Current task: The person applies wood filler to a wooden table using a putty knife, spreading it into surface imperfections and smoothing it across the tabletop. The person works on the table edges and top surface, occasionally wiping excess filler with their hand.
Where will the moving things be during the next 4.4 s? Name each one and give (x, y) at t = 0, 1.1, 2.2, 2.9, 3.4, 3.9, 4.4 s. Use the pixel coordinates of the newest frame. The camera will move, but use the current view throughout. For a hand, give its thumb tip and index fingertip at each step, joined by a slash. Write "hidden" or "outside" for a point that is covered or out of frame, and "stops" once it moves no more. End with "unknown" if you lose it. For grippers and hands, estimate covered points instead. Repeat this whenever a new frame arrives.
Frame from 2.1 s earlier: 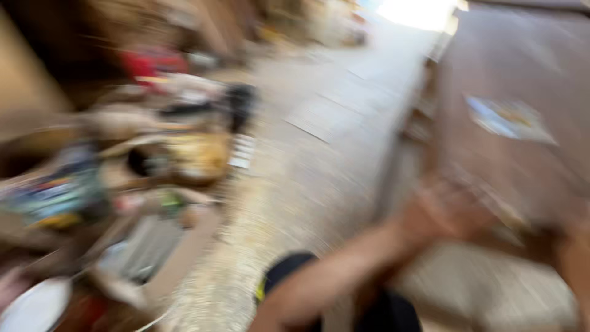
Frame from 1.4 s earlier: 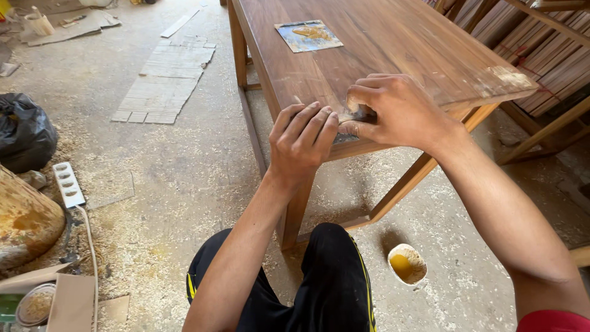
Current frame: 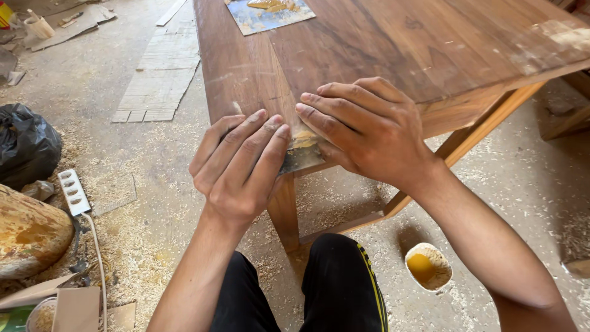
small metal putty scraper blade: (297, 157) (293, 159) (283, 163) (285, 168) (280, 185) (296, 215) (315, 242)
left hand: (282, 128)/(284, 127) (279, 127)/(283, 127) (244, 164)/(239, 173) (245, 165)/(247, 171) (257, 196)/(252, 199) (274, 223)/(270, 227) (290, 253)/(289, 252)
right hand: (315, 137)/(303, 108) (316, 117)/(297, 106) (319, 109)/(303, 107) (313, 114)/(305, 106) (347, 146)/(343, 135) (346, 245)/(330, 191) (339, 245)/(325, 220)

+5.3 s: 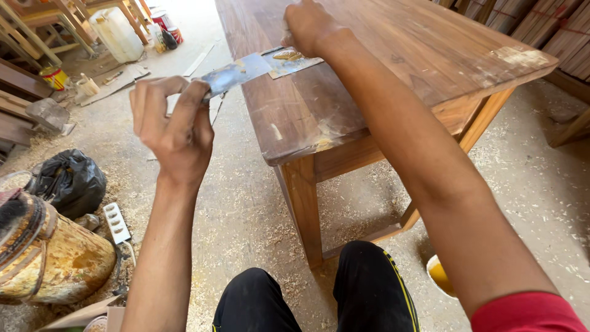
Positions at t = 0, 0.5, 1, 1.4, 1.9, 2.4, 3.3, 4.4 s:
small metal putty scraper blade: (230, 76) (320, 91) hidden hidden hidden hidden (378, 69) (419, 49)
left hand: (209, 85)/(204, 82) (278, 93)/(281, 97) (324, 160)/(306, 130) (323, 157)/(303, 139) (315, 156)/(303, 139) (322, 154)/(300, 137) (318, 151)/(299, 135) (299, 148)/(300, 133)
right hand: (280, 47)/(285, 40) (361, 84)/(356, 79) (397, 75)/(387, 78) (399, 81)/(389, 86) (394, 79)/(386, 88) (393, 78)/(387, 91) (384, 71)/(384, 84) (443, 31)/(423, 43)

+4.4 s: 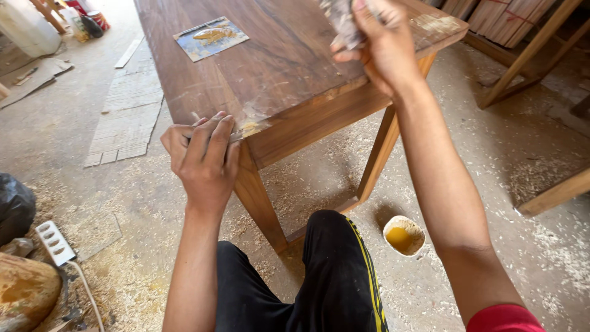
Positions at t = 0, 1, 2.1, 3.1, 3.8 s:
small metal putty scraper blade: (344, 20) (387, 255) (393, 285) (374, 299) (373, 277)
left hand: (234, 136)/(230, 119) (460, 122)/(454, 69) (526, 115)/(523, 92) (383, 89)/(359, 48) (392, 65)/(359, 61)
right hand: outside/(346, 13) (397, 261)/(385, 264) (402, 289)/(390, 289) (383, 296)/(374, 299) (378, 278)/(372, 278)

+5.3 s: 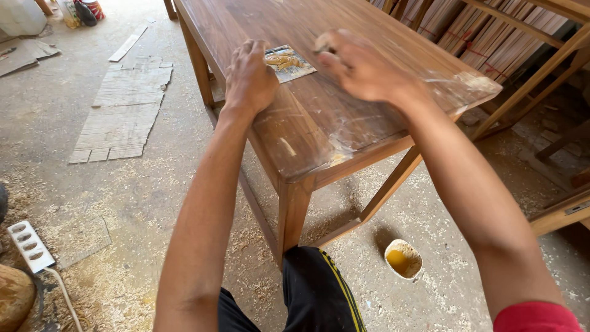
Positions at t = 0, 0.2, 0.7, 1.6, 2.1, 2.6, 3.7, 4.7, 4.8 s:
small metal putty scraper blade: (324, 46) (311, 53) (297, 58) (283, 56) (275, 55) (305, 64) (316, 60) hidden hidden
wide metal plate with a blob of wood filler: (286, 64) (286, 63) (282, 64) (268, 67) (283, 68) (281, 64) (293, 72) stops
left hand: (266, 69)/(263, 45) (274, 79)/(264, 51) (272, 81)/(263, 54) (266, 72)/(260, 46) (269, 76)/(263, 47) (273, 76)/(266, 47) (268, 75)/(256, 48) (271, 72)/(266, 63) (270, 70)/(265, 62)
right hand: (322, 57)/(321, 48) (304, 63)/(308, 49) (298, 65)/(297, 58) (279, 73)/(282, 70) (284, 65)/(289, 62) (296, 53)/(295, 50) (306, 63)/(310, 58) unknown

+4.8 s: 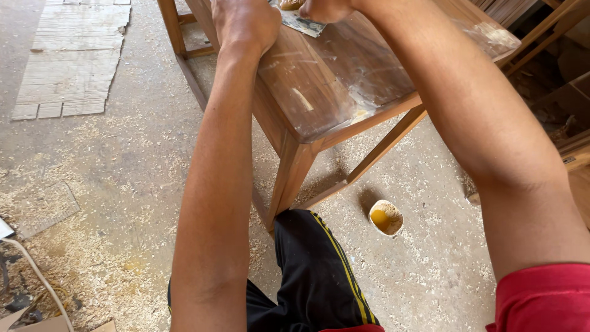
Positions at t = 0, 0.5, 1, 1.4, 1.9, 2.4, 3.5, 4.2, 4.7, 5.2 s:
small metal putty scraper blade: hidden hidden hidden (347, 1) (440, 29) (464, 114) (429, 87) (440, 91) (435, 86) (433, 90)
wide metal plate with a blob of wood filler: (300, 12) (292, 11) (290, 17) (300, 8) (290, 12) (260, 10) (224, 14) (227, 12) (223, 14) (223, 16)
left hand: (265, 7)/outside (265, 10)/outside (268, 8)/(263, 0) (266, 15)/outside (249, 7)/outside outside outside outside outside (206, 2)/outside

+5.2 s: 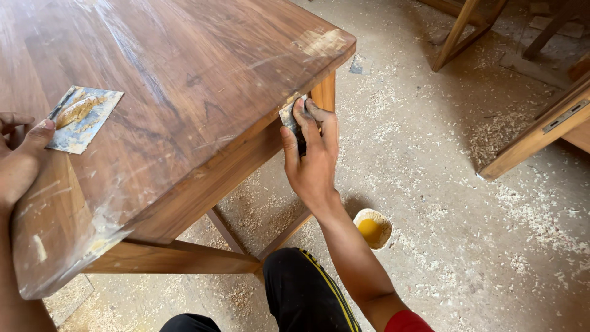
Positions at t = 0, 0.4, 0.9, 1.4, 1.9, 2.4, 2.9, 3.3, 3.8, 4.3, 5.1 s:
small metal putty scraper blade: (295, 120) (299, 113) (296, 138) (299, 133) (292, 133) (296, 130) (311, 122) (319, 116) (332, 115) (371, 177) (355, 176)
wide metal plate with a blob of wood filler: (83, 119) (81, 117) (84, 116) (84, 114) (82, 115) (83, 114) (87, 115) (89, 114) (95, 115) (103, 154) (118, 163)
left hand: (50, 120)/(29, 120) (49, 116)/(27, 117) (52, 120)/(29, 126) (55, 125)/(28, 122) (58, 121)/(31, 124) (59, 125)/(30, 123) (60, 125)/(30, 122) (63, 124)/(31, 120) (66, 123)/(38, 123) (65, 168)/(50, 170) (71, 170)/(62, 169)
right hand: (286, 129)/(298, 105) (288, 121)/(301, 98) (286, 144)/(290, 127) (277, 146)/(307, 86) (293, 140)/(292, 90) (301, 137)/(296, 89) (316, 132)/(293, 86) (321, 128)/(295, 72) (332, 131)/(302, 69) (364, 187)/(363, 124) (352, 195)/(341, 131)

